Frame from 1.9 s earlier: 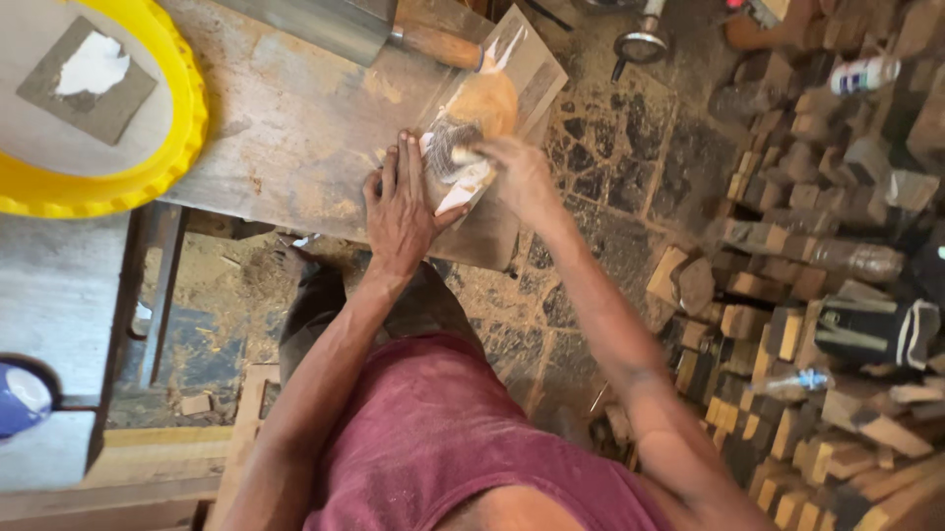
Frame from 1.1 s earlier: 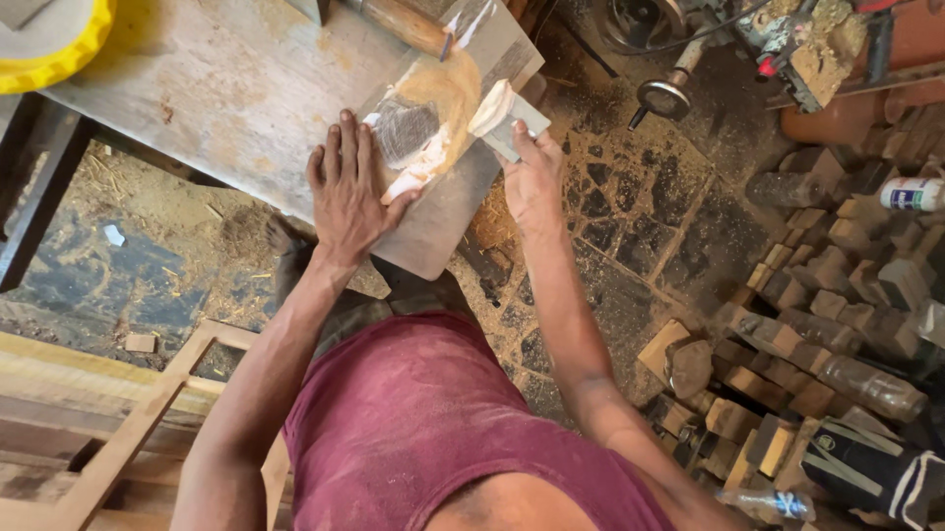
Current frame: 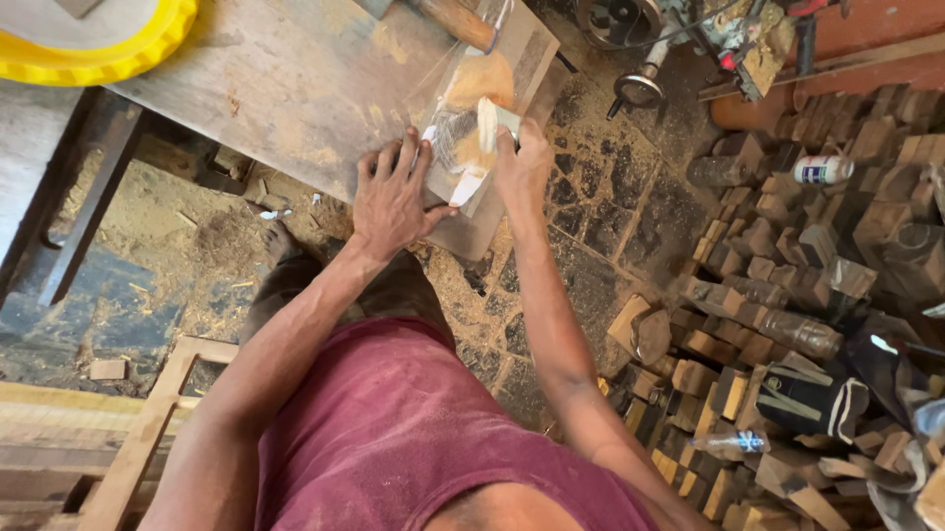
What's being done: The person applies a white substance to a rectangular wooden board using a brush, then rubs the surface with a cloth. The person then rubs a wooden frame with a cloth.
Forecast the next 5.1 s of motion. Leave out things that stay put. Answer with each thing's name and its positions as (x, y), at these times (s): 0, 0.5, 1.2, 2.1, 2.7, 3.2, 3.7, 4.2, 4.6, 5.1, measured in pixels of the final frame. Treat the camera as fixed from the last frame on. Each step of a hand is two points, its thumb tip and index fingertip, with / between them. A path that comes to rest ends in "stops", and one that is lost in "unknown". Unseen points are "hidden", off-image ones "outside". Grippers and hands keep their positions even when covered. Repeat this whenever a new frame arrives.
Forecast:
flat metal putty scraper: (501, 124) (474, 157) (481, 125) (476, 165) (477, 179) (451, 148) (458, 136) (481, 154) (503, 135) (479, 172)
right hand: (503, 134)/(503, 128) (490, 172)/(468, 155) (495, 134)/(480, 119) (499, 183)/(467, 174) (516, 198)/(471, 177) (469, 158)/(445, 143) (479, 150)/(450, 127) (512, 171)/(477, 155) (497, 157)/(495, 136) (507, 176)/(473, 171)

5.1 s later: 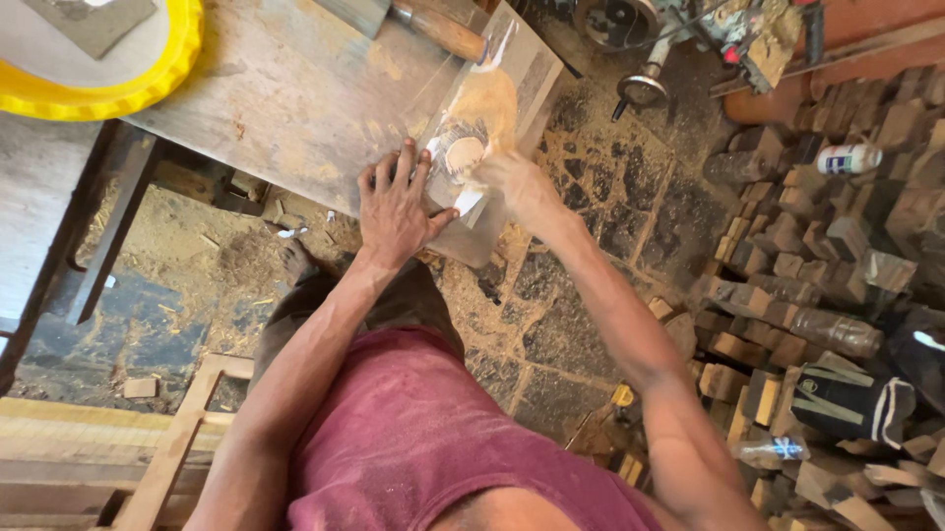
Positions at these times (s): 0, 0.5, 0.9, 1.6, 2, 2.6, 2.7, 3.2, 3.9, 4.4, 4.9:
flat metal putty scraper: (480, 177) (454, 171) (522, 150) (394, 111) (243, 210) (87, 334) (82, 357) outside outside outside outside
rectangular wooden frame: (192, 435) (192, 435) (192, 435) (192, 435) outside outside outside outside outside outside outside
left hand: (456, 213)/(423, 151) (452, 212)/(423, 145) (452, 219)/(418, 149) (276, 335)/(259, 329) (269, 425)/(273, 425) (178, 504)/(182, 504) (185, 520)/(186, 519) outside outside outside outside
right hand: (508, 179)/(475, 176) (465, 170)/(450, 157) (531, 154)/(522, 129) (425, 109)/(396, 94) (259, 189)/(223, 180) (63, 311)/(30, 316) (51, 333)/(30, 342) outside outside outside outside

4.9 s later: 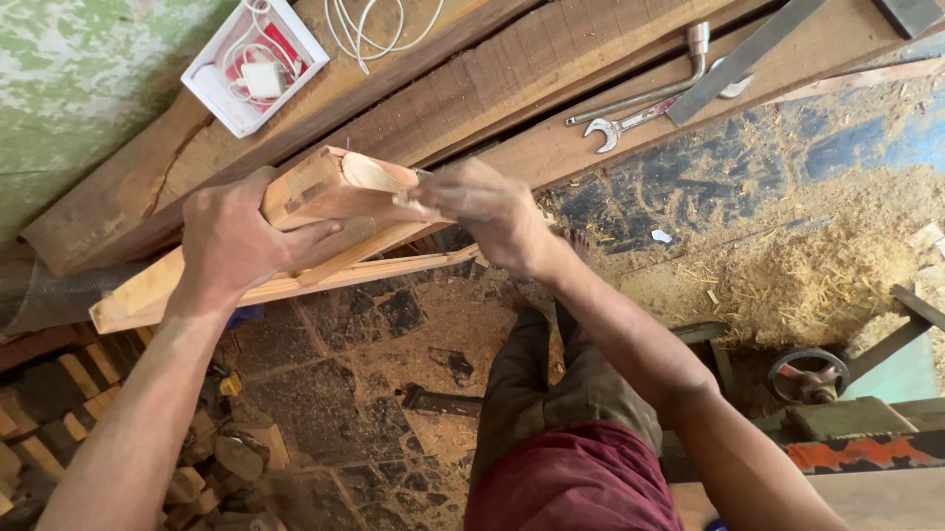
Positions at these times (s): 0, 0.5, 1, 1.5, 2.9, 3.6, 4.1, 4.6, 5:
flat metal putty scraper: (428, 199) (409, 171) (433, 146) (396, 170) (372, 138) (372, 195) (408, 157) (383, 155) (424, 166)
rectangular wooden frame: (325, 248) (319, 237) (326, 235) (320, 241) (316, 239) (307, 247) (321, 239) (307, 229) (311, 224)
left hand: (339, 229)/(282, 196) (342, 232)/(291, 191) (338, 227)/(282, 188) (337, 223)/(281, 193) (338, 224)/(280, 171) (343, 223)/(284, 189) (341, 224)/(289, 184) stops
right hand: (441, 199)/(416, 197) (422, 183)/(392, 193) (450, 150)/(429, 140) (410, 177)/(398, 148) (387, 136)/(390, 151) (391, 201)/(365, 174) (412, 188)/(395, 165) (391, 187)/(370, 166) (463, 168)/(413, 175)

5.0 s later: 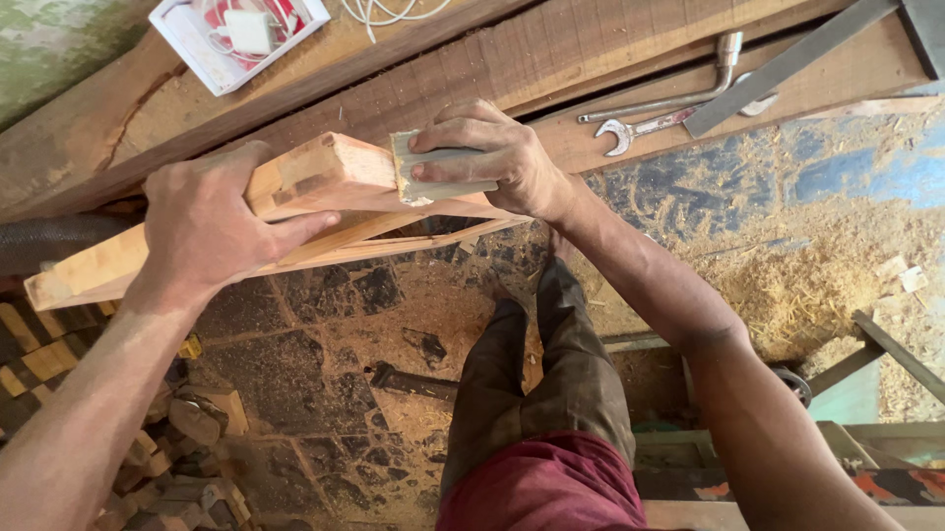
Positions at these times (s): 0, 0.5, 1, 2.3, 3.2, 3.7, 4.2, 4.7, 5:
flat metal putty scraper: (437, 167) (374, 172) (455, 158) (408, 242) (452, 200) (285, 212) (383, 214) (299, 185) (394, 155)
rectangular wooden frame: (303, 229) (297, 226) (298, 230) (302, 225) (305, 232) (232, 277) (251, 262) (258, 256) (264, 251)
left hand: (333, 222)/(282, 166) (331, 221)/(279, 153) (324, 221)/(275, 163) (328, 220)/(280, 164) (333, 220)/(281, 166) (327, 237)/(235, 102) (307, 237)/(254, 191) (313, 233)/(264, 169) (320, 226)/(269, 174)
right hand: (482, 176)/(421, 173) (397, 191)/(374, 157) (458, 169)/(444, 156) (424, 230)/(400, 217) (473, 181)/(445, 198) (326, 217)/(249, 192) (406, 208)/(352, 221) (295, 168)/(294, 201) (397, 129)/(379, 178)

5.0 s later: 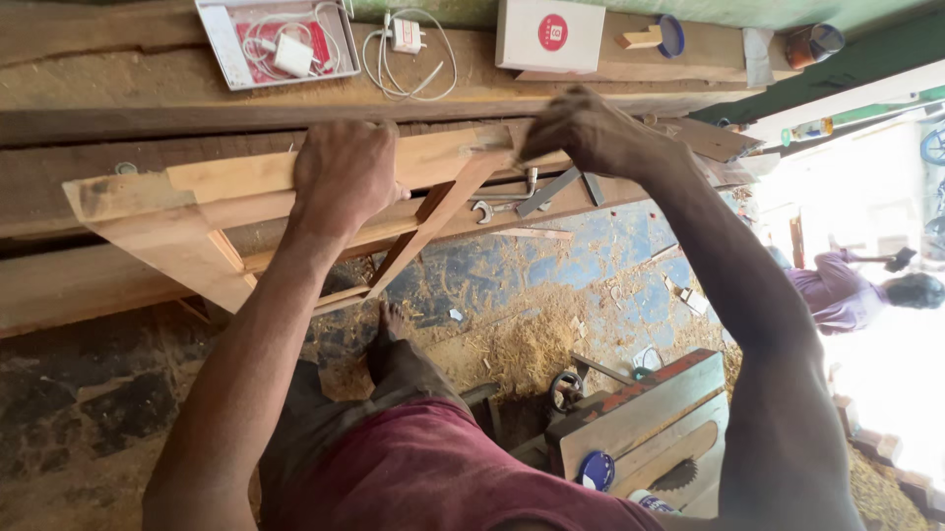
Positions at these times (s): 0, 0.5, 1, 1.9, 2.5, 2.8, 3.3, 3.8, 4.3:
flat metal putty scraper: (536, 143) (528, 134) (493, 199) (557, 141) (513, 157) (507, 159) (516, 165) (503, 167) (507, 171)
rectangular wooden frame: (313, 226) (315, 229) (309, 227) (347, 213) (362, 205) (358, 206) (359, 203) (363, 203) (351, 208)
left hand: (402, 201)/(362, 155) (406, 197)/(365, 159) (412, 189)/(372, 157) (396, 204)/(341, 180) (360, 213)/(305, 178) (365, 214)/(308, 174) (365, 213)/(311, 175) (369, 210)/(318, 172) (366, 208)/(311, 166)
right hand: (544, 130)/(512, 157) (527, 139)/(524, 120) (513, 200)/(483, 200) (567, 149)/(565, 130) (517, 168)/(514, 143) (506, 163)/(507, 138) (507, 168)/(513, 152) (501, 170)/(498, 166) (507, 169)/(498, 170)

